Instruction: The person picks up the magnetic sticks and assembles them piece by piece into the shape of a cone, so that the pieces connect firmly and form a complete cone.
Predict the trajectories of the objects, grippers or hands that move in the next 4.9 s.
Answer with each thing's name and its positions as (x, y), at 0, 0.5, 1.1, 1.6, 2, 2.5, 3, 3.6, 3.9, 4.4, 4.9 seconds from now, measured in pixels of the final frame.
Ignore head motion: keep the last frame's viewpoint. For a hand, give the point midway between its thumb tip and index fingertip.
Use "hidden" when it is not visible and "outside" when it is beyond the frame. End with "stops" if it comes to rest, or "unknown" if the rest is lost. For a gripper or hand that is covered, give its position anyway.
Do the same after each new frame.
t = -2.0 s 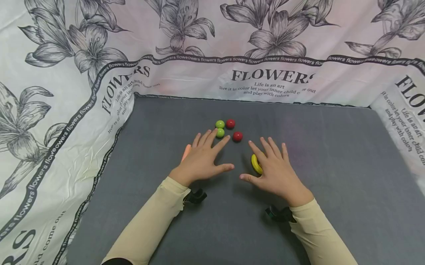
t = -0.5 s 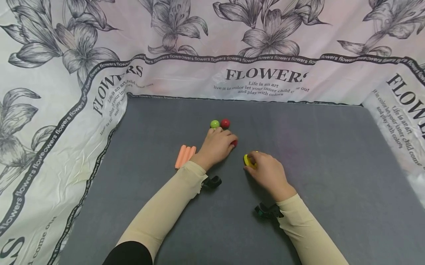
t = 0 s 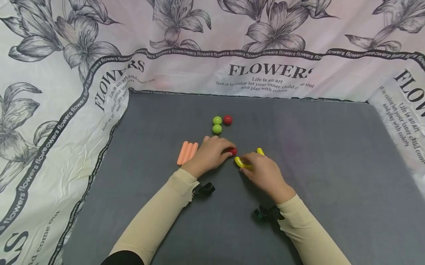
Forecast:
red magnetic ball: (234, 152) (231, 158) (229, 157) (228, 157) (229, 158) (230, 158) (229, 159) (228, 161) (219, 159) stops
curved yellow magnetic stick: (240, 163) (236, 168) (232, 171) (233, 174) (231, 175) (228, 176) (226, 177) (226, 177) (223, 180) stops
curved yellow magnetic stick: (262, 162) (262, 162) (262, 162) (263, 165) (263, 167) (258, 165) (246, 157) (240, 158) (234, 157) (227, 156) (229, 156)
left hand: (238, 151) (236, 158) (235, 157) (233, 157) (233, 157) (233, 158) (232, 158) (233, 159) (233, 156) stops
right hand: (244, 164) (239, 169) (234, 174) (250, 162) (263, 164) (258, 167) (245, 159) (239, 159) (232, 158) (233, 150) (234, 120)

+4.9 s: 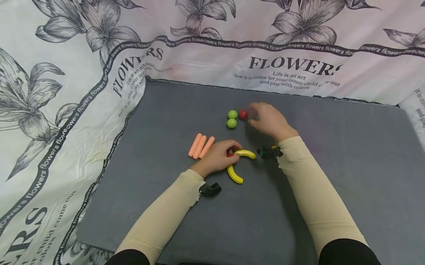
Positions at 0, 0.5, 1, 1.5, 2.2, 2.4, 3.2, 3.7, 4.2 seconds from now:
red magnetic ball: (243, 115) (243, 116) (249, 127) (255, 144) (260, 156) (260, 157) (257, 158) (256, 154) (256, 154)
curved yellow magnetic stick: (274, 148) (274, 148) (274, 148) (274, 148) (274, 148) (274, 148) (274, 148) (274, 148) (292, 171)
right hand: (251, 116) (244, 116) (251, 127) (258, 144) (262, 157) (262, 158) (260, 160) (280, 162) (283, 167)

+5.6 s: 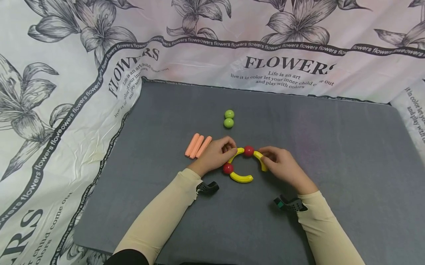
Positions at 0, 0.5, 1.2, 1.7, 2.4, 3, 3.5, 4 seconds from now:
red magnetic ball: (228, 169) (223, 179) (223, 185) stops
red magnetic ball: (248, 151) (238, 156) (229, 152) stops
green magnetic ball: (228, 123) (228, 123) (228, 123) (228, 123) (229, 128) (248, 138) (260, 155) (255, 162)
curved yellow magnetic stick: (236, 153) (222, 169) (218, 172) stops
curved yellow magnetic stick: (261, 160) (251, 158) (246, 156) (246, 155) stops
right hand: (262, 155) (251, 154) (245, 152) (240, 130) (229, 129) (248, 138) (261, 155) (257, 163)

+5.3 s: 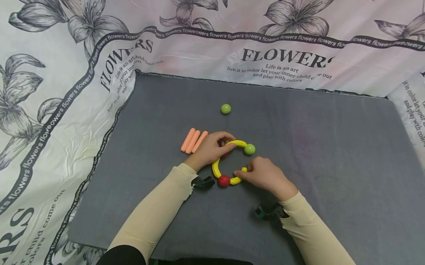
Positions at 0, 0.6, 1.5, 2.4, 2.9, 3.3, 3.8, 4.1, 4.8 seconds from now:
red magnetic ball: (224, 181) (240, 181) (247, 178) (247, 179) (247, 179) (246, 180) (245, 182) stops
red magnetic ball: (224, 155) (226, 157) (226, 159) (224, 159) (224, 159) (219, 165) (216, 173) (215, 177) (215, 177)
green magnetic ball: (250, 149) (250, 150) (252, 151) (250, 151) (250, 151) (243, 152) (236, 155) (235, 157) (234, 158)
curved yellow magnetic stick: (238, 179) (250, 172) (256, 168) (256, 167) (255, 168) (251, 168) (248, 170) stops
curved yellow magnetic stick: (215, 168) (225, 172) (230, 174) (230, 174) (230, 174) (229, 180) (228, 186) stops
curved yellow magnetic stick: (237, 143) (238, 144) (240, 146) (235, 149) (235, 149) (227, 152) (223, 159) (220, 164) (220, 164)
straight peach magnetic stick: (201, 141) (201, 141) (201, 141) (205, 137) (208, 135) (211, 138) (233, 136) (239, 141) (238, 146)
left hand: (239, 143) (239, 145) (241, 146) (225, 138) (210, 141) (212, 143) (238, 140) (245, 144) (243, 149)
right hand: (247, 176) (256, 170) (261, 166) (258, 166) (256, 160) (249, 158) (243, 161) (242, 163) (240, 157)

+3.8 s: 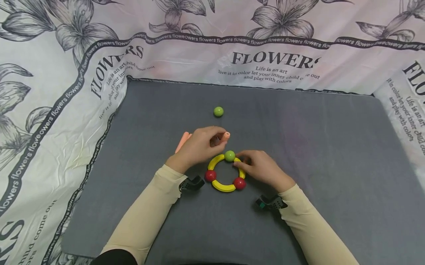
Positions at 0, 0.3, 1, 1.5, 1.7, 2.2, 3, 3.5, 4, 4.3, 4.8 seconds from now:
red magnetic ball: (239, 183) (238, 186) (238, 186) (238, 186) (238, 186) (236, 184) (223, 171) (218, 172) (216, 172) (215, 172) (206, 167)
red magnetic ball: (211, 175) (209, 179) (209, 179) (209, 179) (209, 179) (213, 165) (220, 145) (220, 145) (221, 146) (220, 147) (226, 149)
green magnetic ball: (230, 156) (228, 158) (228, 159) (228, 159) (228, 159) (239, 156) (245, 156) (243, 160) (242, 161) (241, 162) (234, 175)
curved yellow magnetic stick: (242, 171) (240, 173) (240, 173) (240, 174) (240, 175) (245, 173) (237, 171) (233, 174) (232, 174) (230, 175) (219, 179)
curved yellow magnetic stick: (222, 188) (222, 191) (222, 191) (222, 191) (222, 191) (219, 181) (214, 159) (212, 158) (211, 160) (211, 157) (215, 150)
curved yellow magnetic stick: (216, 160) (213, 166) (213, 166) (213, 166) (213, 166) (223, 153) (235, 145) (234, 147) (234, 148) (234, 149) (236, 158)
straight peach magnetic stick: (225, 138) (231, 142) (231, 147) (229, 149) (231, 150) (242, 147) (250, 148) (248, 152) (246, 153) (244, 155) (237, 169)
straight peach magnetic stick: (189, 137) (189, 137) (189, 137) (189, 137) (189, 137) (194, 137) (200, 138) (219, 131) (221, 136) (220, 136) (228, 141)
left hand: (230, 141) (237, 145) (236, 150) (234, 152) (228, 147) (198, 140) (203, 142) (224, 133) (223, 144) (214, 158) (219, 154)
right hand: (237, 162) (235, 164) (233, 158) (230, 160) (231, 161) (240, 158) (245, 157) (243, 162) (242, 163) (240, 168) (243, 173)

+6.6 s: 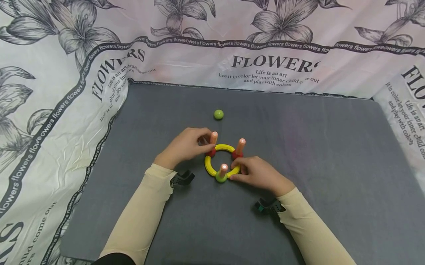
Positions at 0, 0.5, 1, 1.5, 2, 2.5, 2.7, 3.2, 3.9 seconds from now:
green magnetic ball: (218, 115) (218, 115) (220, 116) (209, 126) (215, 120) (217, 129) (216, 129) (216, 130) (228, 135)
left hand: (218, 145) (211, 138) (224, 117) (215, 127) (219, 122) (220, 131) (221, 131) (221, 132) (231, 136)
right hand: (233, 175) (235, 176) (235, 176) (235, 176) (235, 176) (235, 175) (236, 174) (247, 145) (236, 149)

